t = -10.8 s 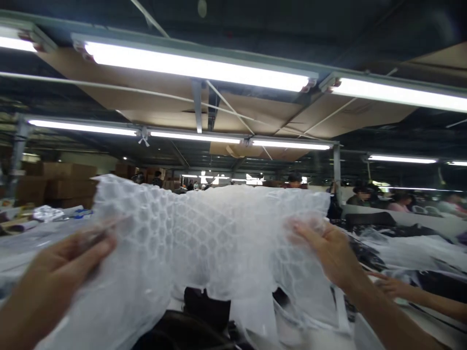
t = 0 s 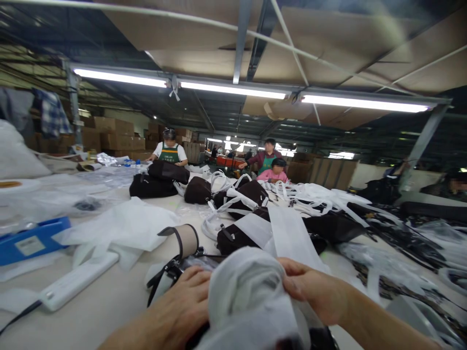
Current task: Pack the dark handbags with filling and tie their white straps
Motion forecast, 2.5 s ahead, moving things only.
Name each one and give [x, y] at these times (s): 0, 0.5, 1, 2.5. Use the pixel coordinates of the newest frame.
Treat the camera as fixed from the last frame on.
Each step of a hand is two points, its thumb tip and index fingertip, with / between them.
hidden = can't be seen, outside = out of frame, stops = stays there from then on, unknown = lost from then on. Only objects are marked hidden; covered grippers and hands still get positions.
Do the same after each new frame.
dark handbag with tan-lined handle: hidden [235, 314] [243, 321] [241, 327]
coiled white-wrapped strap: [248, 290] [237, 278] [250, 246] [214, 263]
right hand: [284, 280]/[260, 289] [247, 252]/[237, 261] [263, 232]/[254, 240] [219, 250]/[222, 248]

